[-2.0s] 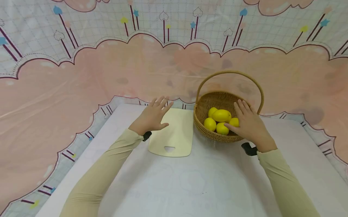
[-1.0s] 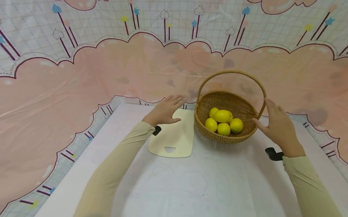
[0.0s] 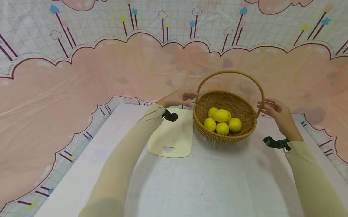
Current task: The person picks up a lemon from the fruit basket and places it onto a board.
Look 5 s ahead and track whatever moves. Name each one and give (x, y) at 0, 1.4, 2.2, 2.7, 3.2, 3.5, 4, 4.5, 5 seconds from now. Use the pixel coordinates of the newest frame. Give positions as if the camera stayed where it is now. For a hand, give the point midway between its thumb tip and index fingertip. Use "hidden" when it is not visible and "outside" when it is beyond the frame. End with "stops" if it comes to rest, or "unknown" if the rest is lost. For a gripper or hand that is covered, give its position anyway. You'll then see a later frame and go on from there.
left hand: (192, 100) (218, 104) (220, 109) (219, 113) stops

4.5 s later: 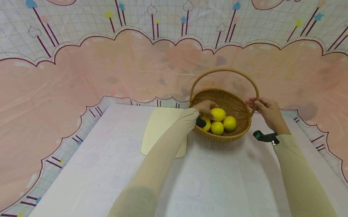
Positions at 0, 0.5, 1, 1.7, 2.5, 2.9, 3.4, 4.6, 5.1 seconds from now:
yellow lemon: (217, 114) (218, 114) (220, 108) (217, 104) (209, 105) (199, 105) (179, 102) (169, 114) (176, 115)
left hand: (213, 113) (213, 113) (216, 108) (213, 103) (205, 104) (194, 104) (174, 102) (165, 113) (171, 114)

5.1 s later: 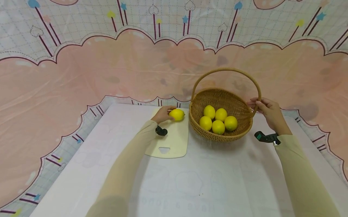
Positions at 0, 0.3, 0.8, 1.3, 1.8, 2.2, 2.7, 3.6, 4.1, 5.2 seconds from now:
left hand: (172, 114) (173, 113) (173, 112) (173, 111) (172, 111) (172, 112) (169, 108) (157, 100) (159, 92) (215, 104)

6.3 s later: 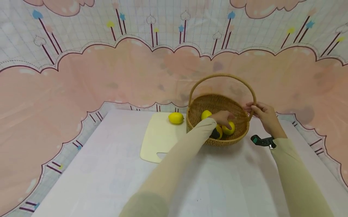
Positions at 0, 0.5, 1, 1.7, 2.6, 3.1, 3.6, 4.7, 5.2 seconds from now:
yellow lemon: (229, 128) (229, 129) (229, 129) (229, 131) (229, 133) (228, 132) (227, 131) (224, 120) (214, 120)
left hand: (230, 124) (228, 126) (227, 127) (227, 130) (225, 132) (225, 132) (224, 130) (222, 119) (210, 118)

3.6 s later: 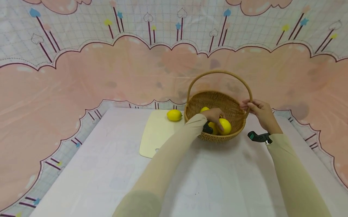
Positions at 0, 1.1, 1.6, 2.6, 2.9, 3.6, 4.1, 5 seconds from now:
yellow lemon: (224, 127) (221, 116) (212, 116) (165, 111) (157, 111) (155, 113) stops
left hand: (221, 126) (219, 115) (208, 114) (162, 111) (153, 110) (152, 111) (153, 113) (153, 114)

